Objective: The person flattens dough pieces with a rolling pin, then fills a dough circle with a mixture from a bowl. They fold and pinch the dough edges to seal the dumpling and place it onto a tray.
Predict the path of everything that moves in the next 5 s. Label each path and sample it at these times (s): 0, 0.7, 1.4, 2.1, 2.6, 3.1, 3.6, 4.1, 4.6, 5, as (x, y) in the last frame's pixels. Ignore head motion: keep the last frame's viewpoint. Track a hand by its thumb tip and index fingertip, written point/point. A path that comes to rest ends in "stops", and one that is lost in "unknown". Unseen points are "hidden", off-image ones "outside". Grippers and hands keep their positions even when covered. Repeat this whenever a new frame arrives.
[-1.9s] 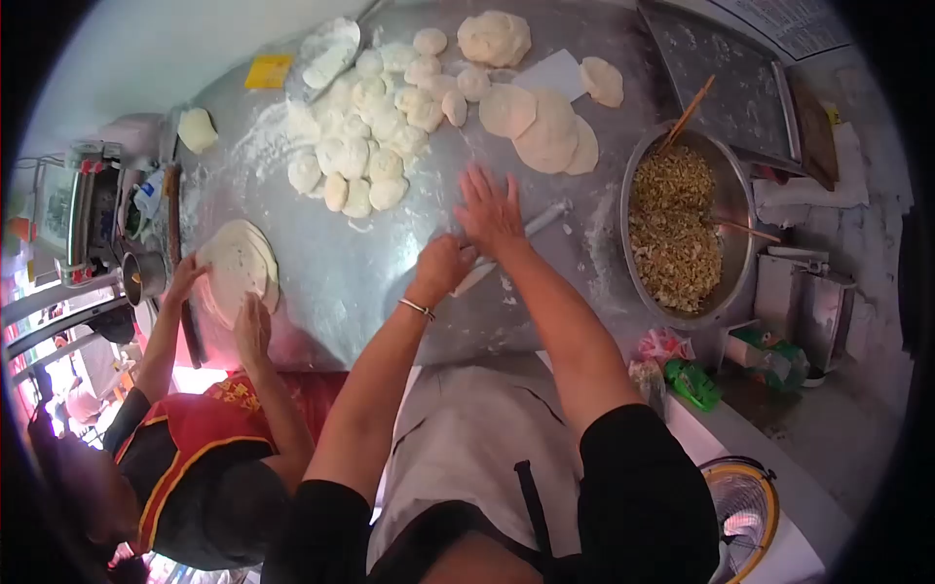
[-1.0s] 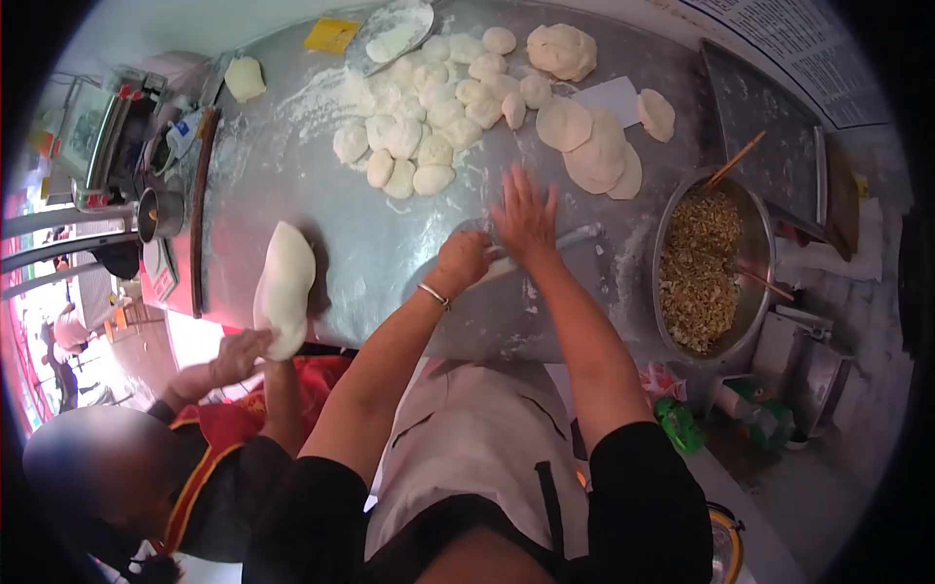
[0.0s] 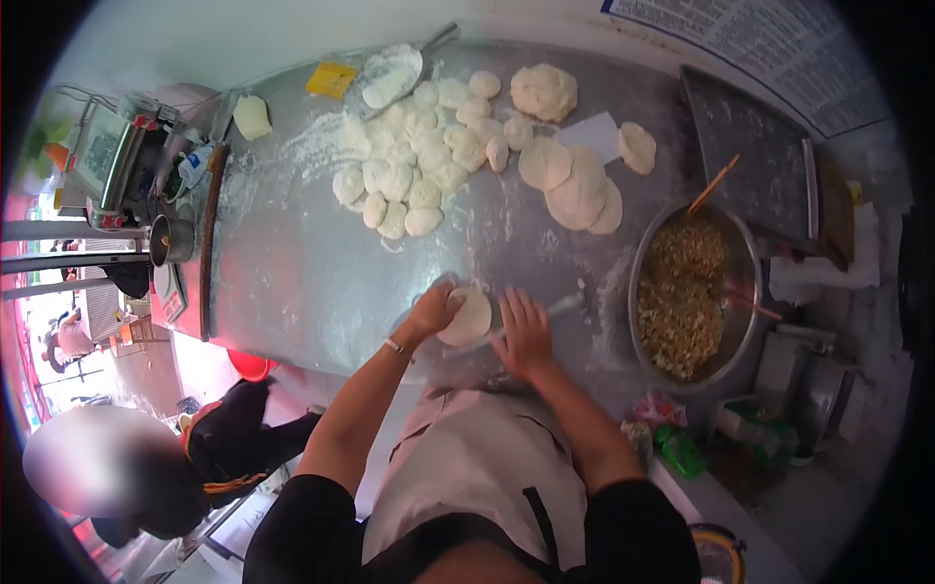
grey rolling pin: (514, 324) (524, 323) (514, 299) (514, 330) (514, 298) (512, 303) (526, 349) (536, 315) (526, 303) (527, 324)
dough piece: (465, 315) (562, 173) (562, 173) (562, 173) (562, 173) (562, 173) (562, 173) hidden hidden hidden
dough piece: hidden (482, 301) (505, 292) (506, 309) (483, 318) (471, 312) (507, 284) (552, 174) stops
dough piece: (422, 220) (422, 220) (422, 220) (422, 220) (422, 220) (422, 220) (422, 220) (491, 319) (481, 309) (477, 323)
left hand: (464, 302)/(460, 295) (482, 303)/(474, 293) (487, 289)/(490, 283) (486, 325)/(488, 320) (468, 309)/(471, 305) (466, 309)/(460, 308) (502, 271)/(500, 256) (490, 319)/(487, 300) (482, 307)/(478, 303) (465, 318)/(469, 313)
right hand: (492, 336)/(504, 298) (509, 337)/(511, 304) (484, 251)/(486, 220) (509, 319)/(505, 287) (488, 276)/(493, 245) (482, 277)/(493, 246) (512, 368)/(512, 340) (500, 320)/(511, 286) (492, 286)/(499, 254) (503, 322)/(509, 289)

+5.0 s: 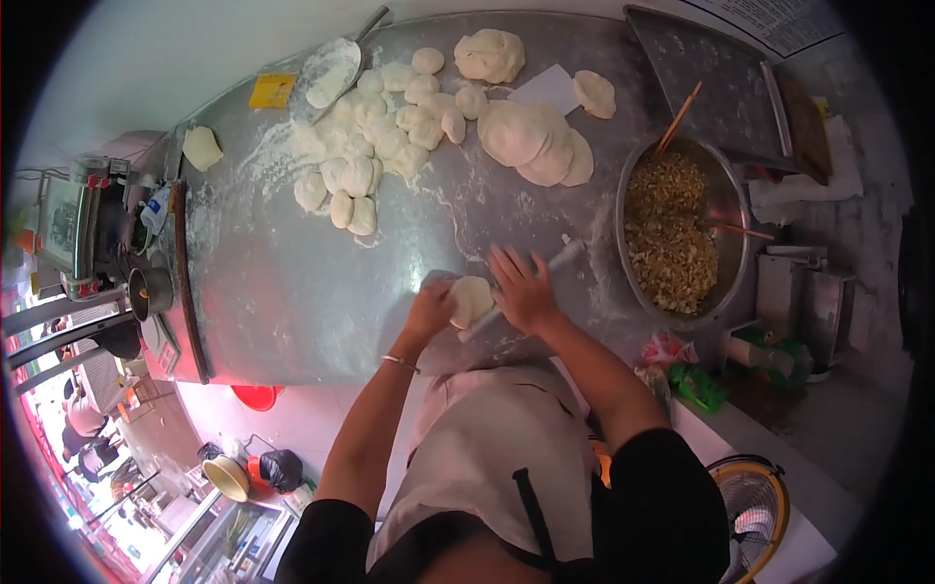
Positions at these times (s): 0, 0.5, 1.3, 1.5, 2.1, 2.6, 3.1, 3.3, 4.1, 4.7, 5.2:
grey rolling pin: (520, 291) (529, 311) (518, 255) (509, 254) (529, 300) (523, 297) (531, 286) (531, 287) (519, 293) (518, 291) (516, 276)
dough piece: (469, 301) (512, 133) (512, 133) (512, 133) (512, 133) (512, 133) hidden hidden hidden hidden hidden
dough piece: hidden (395, 198) (465, 272) (465, 270) (450, 291) (458, 287) (510, 133) stops
dough piece: hidden hidden hidden hidden hidden hidden (417, 203) (478, 286) (464, 294) (475, 292) (470, 285)
left hand: (456, 298)/(459, 292) (404, 200)/(399, 201) (463, 279)/(449, 274) (458, 263)/(449, 263) (435, 280)/(439, 266) (459, 265)/(450, 259) (425, 191)/(422, 183) (477, 283)/(471, 269) (450, 281)/(446, 282) (460, 296)/(458, 290) (466, 290)/(457, 281)
right hand: (495, 293)/(494, 259) (514, 340)/(508, 306) (471, 245)/(476, 208) (464, 234)/(473, 198) (512, 320)/(515, 284) (503, 321)/(510, 279) (514, 311)/(506, 292) (508, 301)/(509, 263) (501, 296)/(502, 261) (494, 289)/(493, 257) (485, 265)/(484, 233)

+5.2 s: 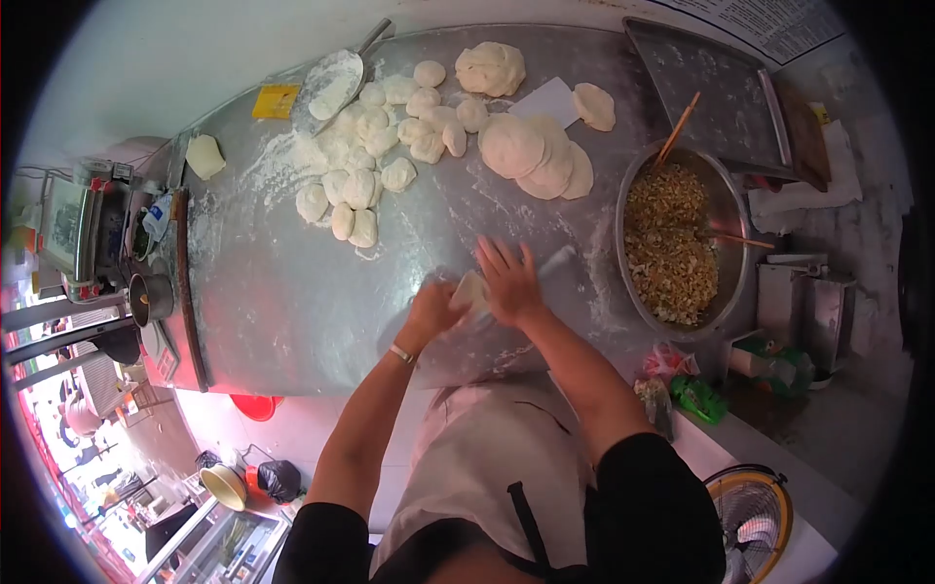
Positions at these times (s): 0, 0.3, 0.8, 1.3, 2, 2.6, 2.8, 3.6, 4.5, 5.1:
grey rolling pin: (516, 289) (520, 318) (513, 296) (524, 303) (522, 311) (505, 281) (515, 311) (494, 266) (523, 305) (510, 287)
dough piece: (470, 298) (450, 307) (462, 303) (523, 163) (523, 163) (523, 163) (523, 163) (523, 163) hidden hidden
dough piece: (397, 175) (397, 175) (397, 175) (404, 187) (469, 313) (463, 296) (458, 311) (456, 291) (509, 146) (509, 146)
dough piece: hidden hidden hidden hidden hidden hidden hidden (425, 144) (448, 223) (466, 316)
left hand: (466, 303)/(457, 294) (438, 289)/(439, 284) (448, 287)/(440, 275) (411, 187)/(398, 177) (457, 310)/(457, 299) (455, 294)/(453, 287) (446, 294)/(444, 288) (448, 283)/(442, 277) (448, 226)/(438, 213) (466, 315)/(463, 307)
right hand: (485, 278)/(484, 246) (506, 329)/(509, 295) (484, 310)/(494, 270) (514, 329)/(504, 307) (501, 312)/(499, 279) (465, 248)/(468, 214) (500, 313)/(499, 280) (451, 241)/(459, 205) (509, 330)/(504, 294) (474, 287)/(473, 253)

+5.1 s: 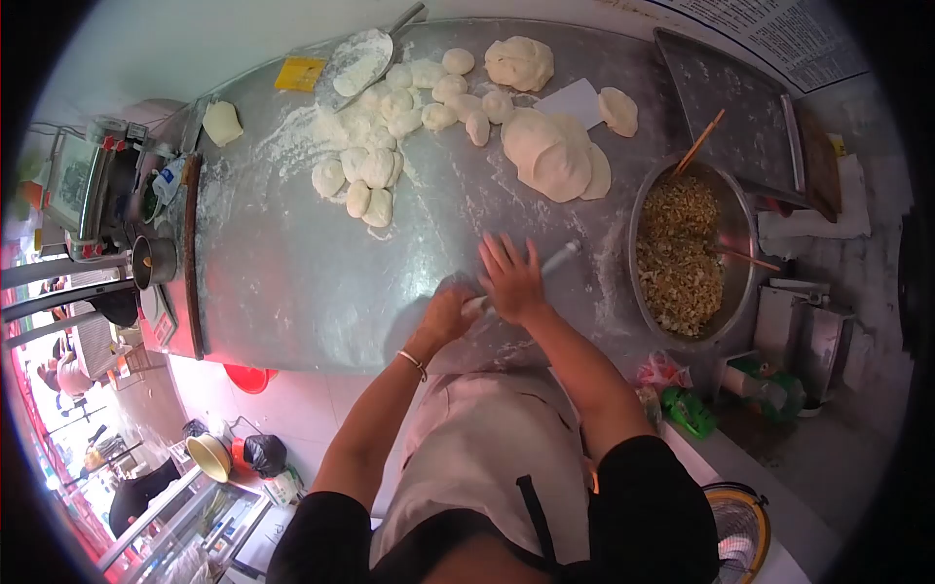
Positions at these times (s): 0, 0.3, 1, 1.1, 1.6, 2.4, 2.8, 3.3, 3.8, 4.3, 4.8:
grey rolling pin: (520, 280) (524, 312) (498, 271) (504, 272) (509, 284) (522, 325) (528, 304) (522, 281) (519, 306) (520, 318) (518, 318)
dough piece: (473, 305) (460, 311) (462, 290) (459, 291) (456, 299) (528, 230) (562, 174) stops
dough piece: (478, 127) (478, 127) (478, 127) (478, 127) (478, 127) (478, 127) (477, 169) (472, 291) (461, 305) (455, 311) (463, 317)
left hand: (473, 304)/(470, 295) (449, 292)/(451, 290) (462, 284)/(457, 281) (454, 283)/(451, 279) (446, 288)/(444, 284) (511, 201)/(506, 196) (481, 163)/(466, 165) (473, 288)/(465, 284) (438, 292)/(443, 282) (438, 298)/(442, 297) (447, 305)/(452, 297)
right hand: (484, 277)/(487, 243) (501, 320)/(504, 287) (460, 250)/(467, 214) (459, 254)/(466, 217) (464, 276)/(473, 242) (513, 351)/(506, 325) (513, 329)/(510, 301) (478, 272)/(482, 234) (490, 306)/(494, 270) (497, 316)/(501, 283) (495, 316)/(499, 281)

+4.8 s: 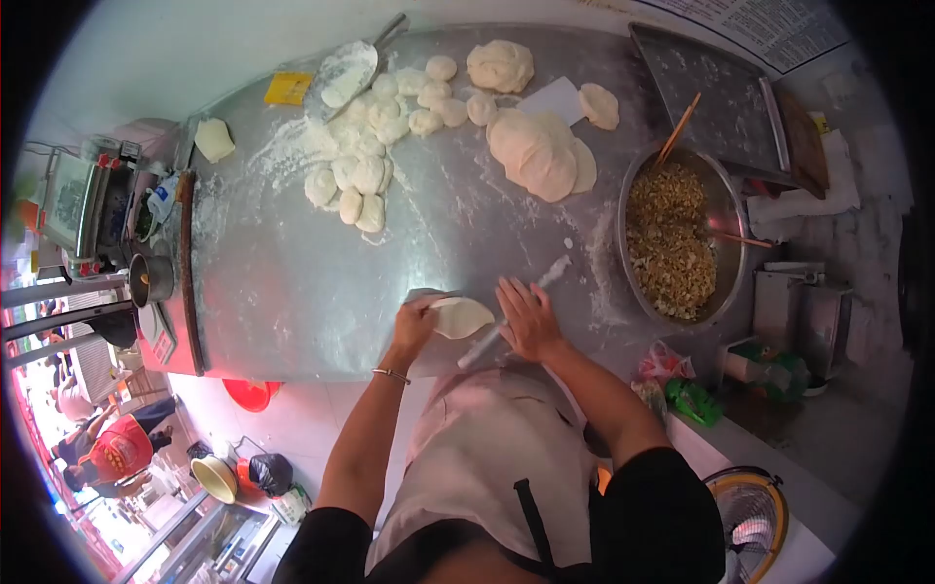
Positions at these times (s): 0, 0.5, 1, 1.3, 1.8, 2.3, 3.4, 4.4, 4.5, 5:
grey rolling pin: (514, 312) (515, 315) (511, 316) (478, 269) (486, 280) (510, 306) (494, 262) (488, 262) (502, 308) (501, 314)
dough piece: (460, 317) (452, 314) (441, 314) (443, 300) (447, 298) (502, 174) stops
dough piece: (371, 213) (371, 213) (371, 213) (371, 213) (371, 213) (371, 211) (458, 291) (455, 310) (448, 308) (437, 321)
left hand: (443, 305)/(448, 297) (438, 307)/(443, 297) (430, 319)/(435, 302) (434, 286)/(430, 278) (440, 297)/(433, 290) (385, 209)/(366, 223) (463, 286)/(456, 283) (439, 288)/(438, 277) (433, 297)/(433, 284) (424, 301)/(426, 291)
right hand: (492, 312)/(494, 277) (503, 331)/(502, 296) (495, 329)/(495, 293) (427, 251)/(434, 215) (444, 282)/(452, 241) (507, 322)/(498, 307) (450, 247)/(445, 220) (443, 250)/(437, 220) (478, 300)/(470, 270) (492, 325)/(488, 291)

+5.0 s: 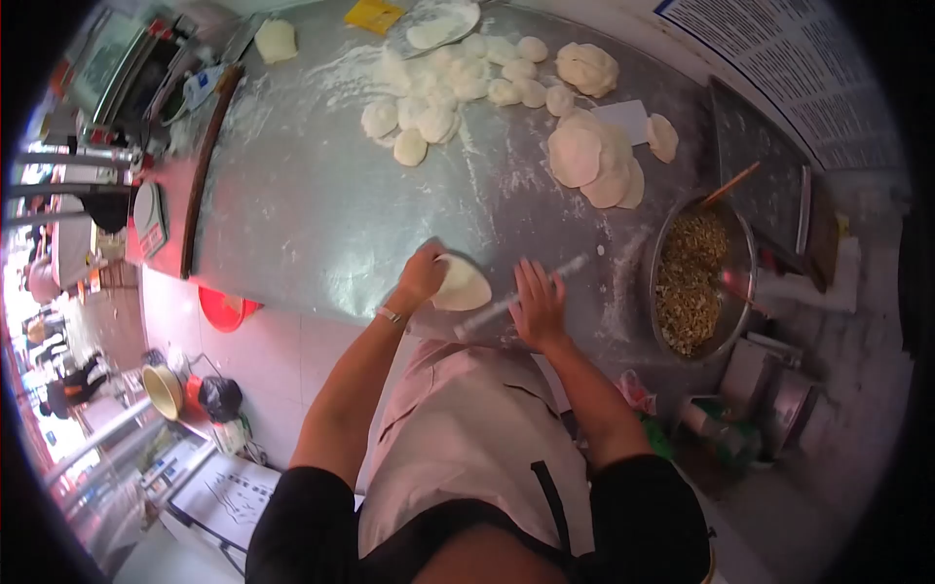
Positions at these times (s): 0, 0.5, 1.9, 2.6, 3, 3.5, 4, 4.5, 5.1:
grey rolling pin: (522, 296) (521, 299) (461, 150) stops
wooden-handled spoon: (738, 292) (738, 292) (738, 292) (738, 292) (731, 294) (741, 283) (733, 269) (708, 289) (711, 303)
dough piece: (459, 285) (471, 283) (501, 277) (646, 378) (638, 366) (697, 362) (706, 390) (702, 389) (702, 347)
left hand: (451, 262)/(454, 253) (455, 276)/(457, 268) (475, 281)/(484, 261) (627, 377)/(629, 348) (622, 361)/(621, 339) (684, 360)/(673, 333) (693, 396)/(686, 377) (684, 393)/(682, 371) (680, 355)/(677, 331)
right hand: (512, 304)/(520, 270) (514, 319)/(511, 298) (704, 559)/(726, 556) (765, 440)/(767, 430) (755, 326)/(754, 306) (770, 300)/(765, 293) (766, 280)/(759, 274) (740, 300)/(727, 294) (745, 310)/(731, 308)

